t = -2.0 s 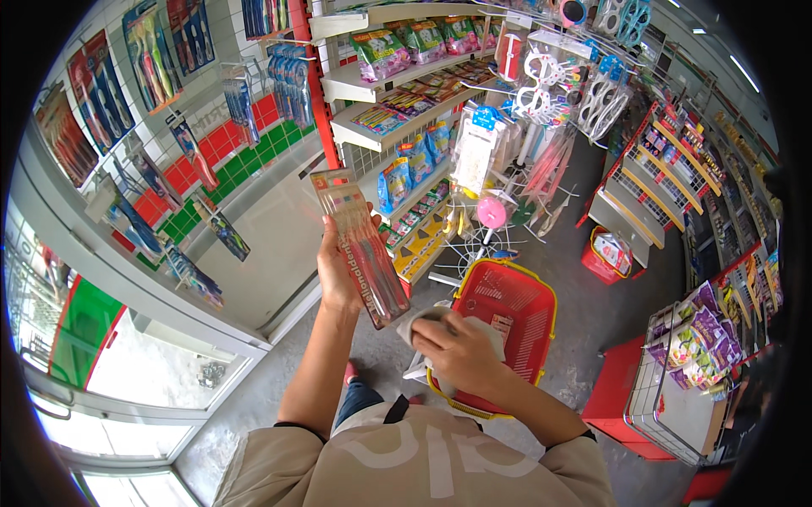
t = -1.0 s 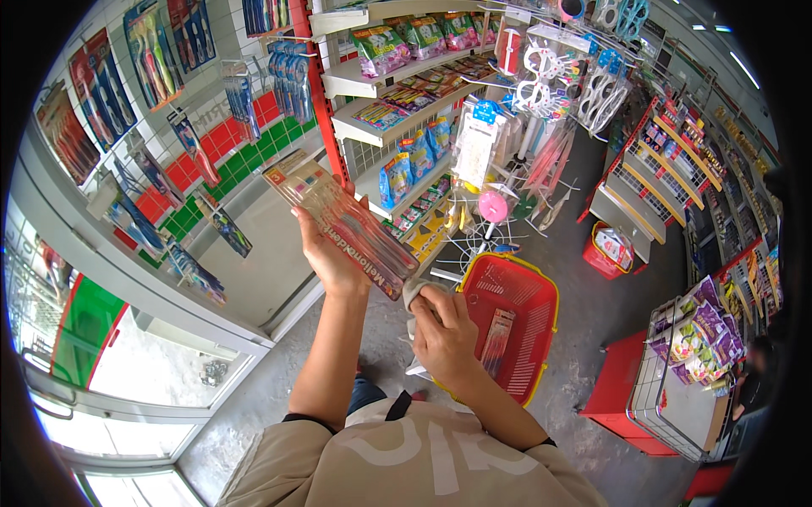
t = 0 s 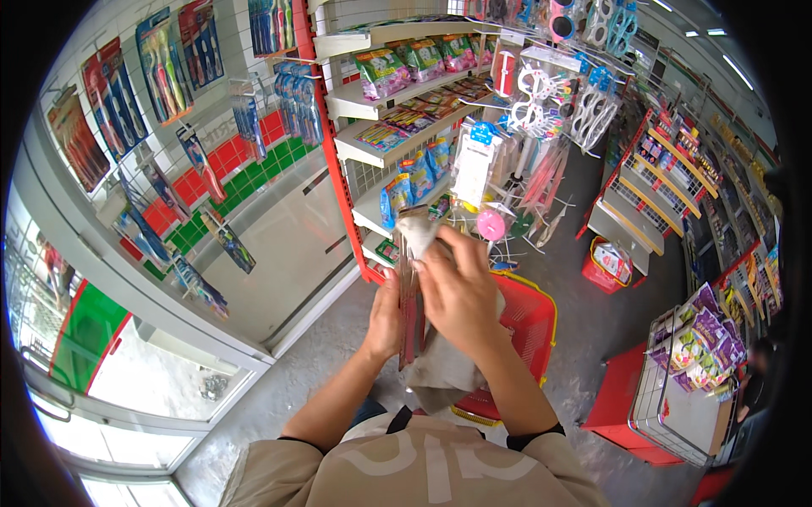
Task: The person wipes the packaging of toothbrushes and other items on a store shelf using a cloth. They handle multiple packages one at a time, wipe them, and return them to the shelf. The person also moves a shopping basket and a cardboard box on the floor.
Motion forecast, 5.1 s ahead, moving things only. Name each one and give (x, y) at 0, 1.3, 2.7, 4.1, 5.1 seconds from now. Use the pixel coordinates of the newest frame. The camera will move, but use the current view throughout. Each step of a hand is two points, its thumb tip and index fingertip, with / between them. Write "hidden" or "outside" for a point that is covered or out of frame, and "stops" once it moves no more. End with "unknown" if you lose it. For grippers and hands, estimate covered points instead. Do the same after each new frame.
beige and red toothbrush pack: (409, 294) (331, 263) (247, 234) (236, 238) (229, 240)
grey cloth: (441, 355) (366, 276) (272, 217) (237, 205) (240, 232)
left hand: (380, 266)/(418, 255) (307, 257)/(336, 245) (228, 224)/(259, 217) (219, 229)/(245, 223) (210, 230)/(230, 219)
right hand: (427, 273)/(422, 246) (367, 229)/(350, 216) (273, 193)/(257, 176) (252, 211)/(236, 204) (249, 208)/(228, 194)

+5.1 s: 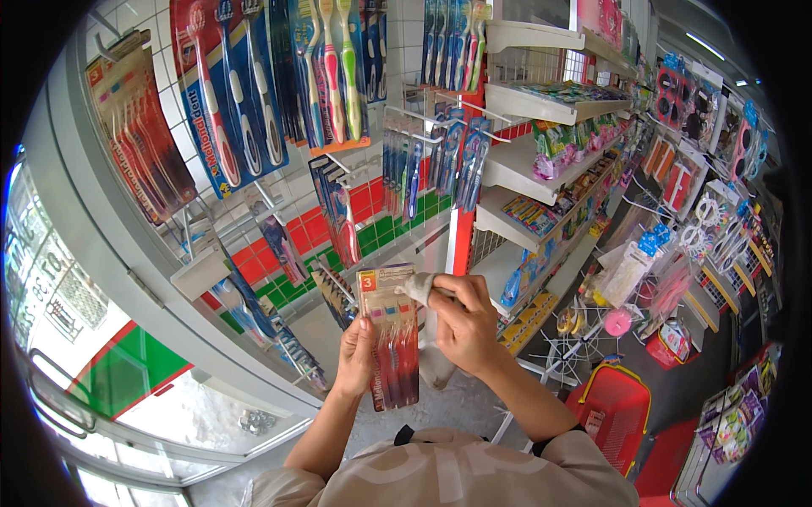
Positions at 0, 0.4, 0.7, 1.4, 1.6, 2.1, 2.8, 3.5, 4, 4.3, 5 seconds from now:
beige and red toothbrush pack: (390, 337) (370, 312) (364, 309) (334, 335) (319, 334) (71, 348) (99, 143) (118, 148) (105, 153) (498, 229) (498, 229)
grey cloth: (429, 342) (420, 366) (451, 376) (444, 361) (414, 323) (259, 447) (135, 318) (134, 292) (90, 324) (189, 385) (565, 397)
beige and red toothbrush pack: (591, 426) (591, 426) (591, 426) hidden hidden hidden hidden hidden hidden hidden (574, 438)
left hand: (361, 320)/(388, 306) (339, 298)/(366, 281) (335, 290)/(361, 273) (289, 302)/(332, 276) (278, 288)/(314, 249) (92, 268)/(132, 217) (89, 122)/(110, 125) (78, 183)/(89, 184) (23, 267)/(22, 244) (77, 362)/(68, 304) (544, 369)/(541, 359)
right hand: (438, 309)/(416, 288) (424, 343)/(406, 327) (449, 340)/(427, 325) (432, 268)/(435, 278) (369, 217)/(388, 208) (187, 142)/(161, 173) (121, 46)/(136, 29) (135, 85)/(146, 53) (124, 118)/(146, 46) (322, 302)/(337, 157) (581, 434)/(583, 432)

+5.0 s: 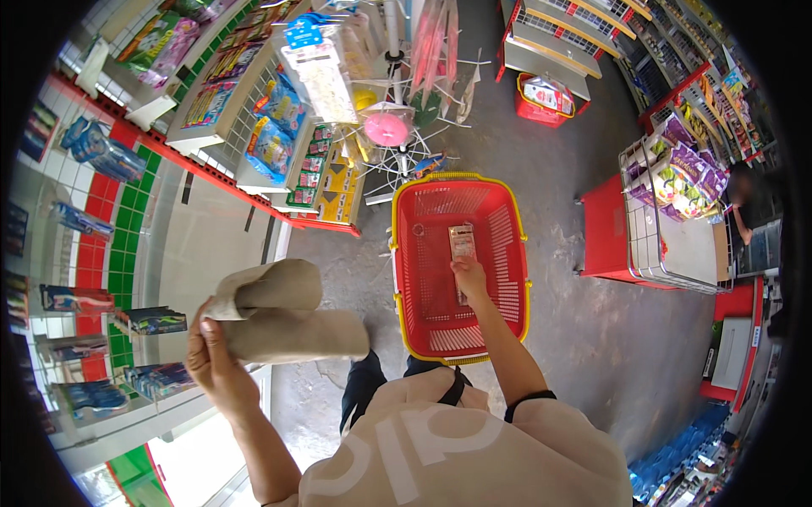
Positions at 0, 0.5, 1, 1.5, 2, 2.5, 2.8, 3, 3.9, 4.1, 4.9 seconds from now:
grey cloth: (282, 314) (343, 292) (377, 300) (415, 300) (370, 317) (377, 387) (372, 349) (383, 340) (406, 295) (449, 297) (334, 346)
beige and red toothbrush pack: (463, 257) (462, 257) (452, 268) (430, 247) (389, 279) (324, 299) (297, 269) (283, 270) (269, 274) (238, 295) (244, 290)
left hand: (201, 325)/(208, 304) (302, 309)/(299, 292) (334, 315)/(338, 289) (405, 313)/(424, 262) (329, 327)/(355, 256) (294, 311)/(306, 271) (260, 291)/(298, 280) (254, 290)/(277, 275) (240, 282)/(246, 249) (222, 307)/(234, 259) (226, 325)/(265, 266)
right hand: (449, 265)/(453, 258) (449, 285)/(473, 270) (445, 281)/(453, 269) (430, 330)/(451, 257) (403, 351)/(425, 280) (375, 349)/(372, 279) (405, 283)/(370, 259) (393, 310)/(363, 292) (455, 300)/(418, 258) (524, 293)/(450, 240) (326, 355)/(304, 325)

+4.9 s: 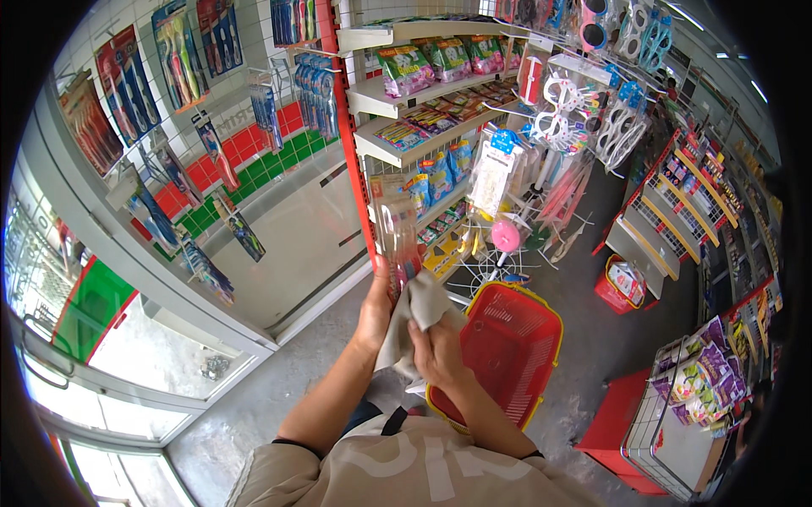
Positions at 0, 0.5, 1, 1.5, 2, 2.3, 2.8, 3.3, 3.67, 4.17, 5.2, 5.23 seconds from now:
grey cloth: (416, 323) (417, 320) (373, 311) (340, 262) (274, 255) (255, 237) (251, 259) (214, 228) (162, 240) (156, 248) (189, 196) (191, 195)
beige and red toothbrush pack: (396, 247) (401, 244) (313, 239) (311, 218) (242, 198) (228, 195) (220, 204) (175, 187) (117, 201) (108, 201) (145, 143) (146, 142)
red and blue toothbrush pack: (128, 86) (128, 86) (128, 86) (128, 86) (128, 86) (128, 86) (128, 86) (128, 86) (128, 86) (130, 76) (229, 25) (231, 25)
left hand: (372, 254)/(414, 248) (374, 284)/(408, 263) (305, 293)/(332, 258) (299, 267)/(314, 233) (226, 221)/(241, 198) (210, 218)/(228, 199) (207, 223)/(222, 203) (199, 218)/(173, 212) (140, 234)/(124, 228) (130, 237)/(115, 232) (162, 181)/(147, 173) (164, 180)/(149, 173)
right hand: (407, 324)/(407, 298) (403, 314)/(410, 282) (352, 322)/(350, 300) (325, 269)/(322, 242) (274, 235)/(277, 213) (255, 213)/(255, 209) (253, 224)/(251, 224) (208, 212)/(210, 213) (159, 95)/(165, 84) (110, 82)/(139, 20) (220, 23)/outside (221, 23)/outside

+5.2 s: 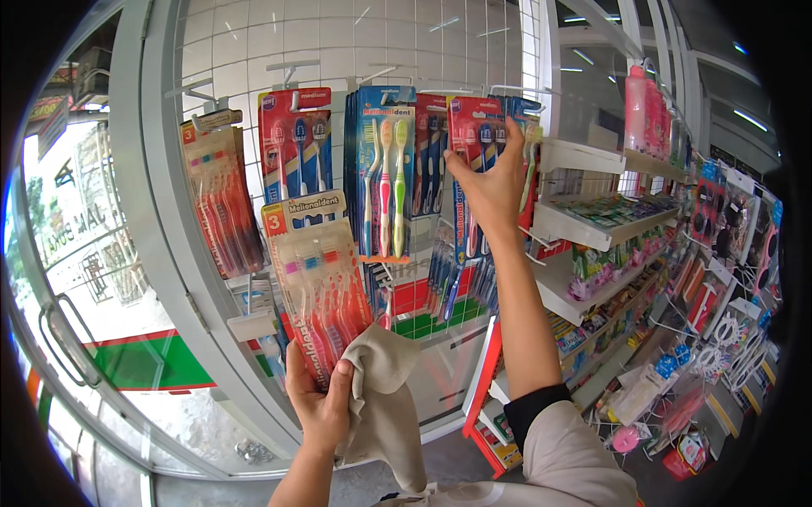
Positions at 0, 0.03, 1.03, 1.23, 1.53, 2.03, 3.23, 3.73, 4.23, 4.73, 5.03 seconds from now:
grey cloth: (383, 399) (385, 397) (385, 371) (363, 373) (342, 381) (329, 394) (356, 366) (371, 364) (359, 367) (324, 391) (311, 391)
beige and red toothbrush pack: (317, 285) (319, 284) (314, 279) (285, 278) (264, 291) (252, 286) (281, 275) (293, 280) (282, 284) (250, 307) (245, 306)
red and blue toothbrush pack: (477, 171) (477, 171) (432, 148) (432, 148) (432, 148) (432, 148) (432, 148) hidden hidden hidden hidden
red and blue toothbrush pack: (297, 152) (297, 152) (297, 152) (297, 152) (297, 152) (314, 169) (465, 168) (454, 159) (431, 153) stops
left hand: (341, 359)/(313, 330) (344, 358)/(315, 330) (344, 343)/(317, 324) (320, 343)/(293, 325) (301, 359)/(276, 339) (285, 356)/(260, 333) (313, 339)/(285, 316) (326, 341)/(299, 320) (317, 344)/(289, 324) (286, 364)/(259, 344) (276, 362)/(253, 342)
right hand: (451, 154)/(514, 118) (450, 153)/(512, 118) (424, 132)/(480, 110) (416, 147)/(469, 114) (260, 158)/(343, 80) (271, 143)/(347, 63) (433, 144)/(491, 106) (425, 136)/(481, 101) (433, 143)/(498, 114) (263, 150)/(327, 82) (273, 146)/(339, 76)

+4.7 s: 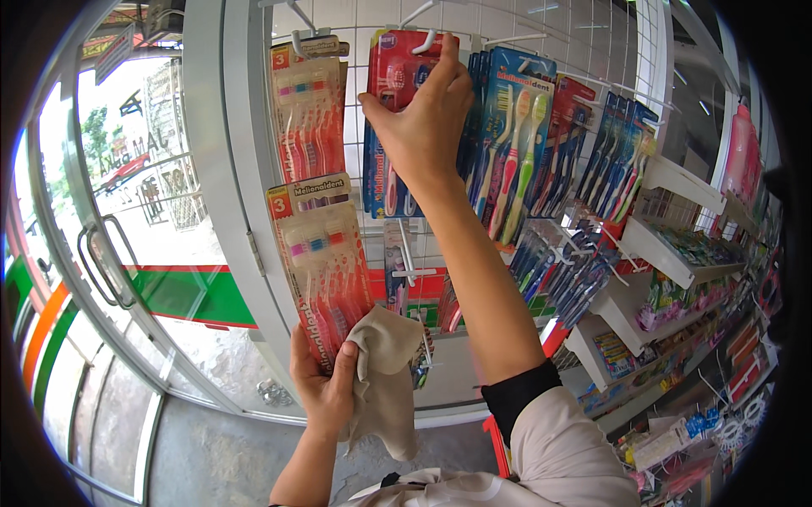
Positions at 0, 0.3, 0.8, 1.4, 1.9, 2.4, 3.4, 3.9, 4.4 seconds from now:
grey cloth: (383, 378) (369, 375) (389, 369) (421, 361) (430, 357) (436, 357) (428, 360) (425, 359) (444, 354)
beige and red toothbrush pack: (321, 269) (315, 267) (337, 258) (369, 257) (376, 256) (379, 255) (374, 258) (371, 261) (389, 246)
red and blue toothbrush pack: (403, 124) (430, 126) (507, 166) (583, 158) (577, 158) (564, 155) stops
blue pack of multicolored toothbrushes: (511, 146) (511, 146) (511, 146) (511, 146) (511, 146) (511, 146) (525, 145) (608, 173) (652, 170)
left hand: (348, 340)/(321, 311) (337, 336)/(315, 308) (354, 332)/(332, 301) (386, 327)/(361, 297) (394, 325)/(368, 297) (398, 322)/(374, 296) (391, 326)/(369, 300) (389, 326)/(366, 300) (409, 317)/(387, 291)
right hand: (367, 97)/(454, 37) (384, 93)/(477, 31) (467, 109)/(525, 59) (557, 129)/(616, 105) (554, 127)/(611, 103) (541, 124)/(600, 100) (512, 117)/(546, 103) (609, 158)/(631, 148) (660, 153)/(672, 150)

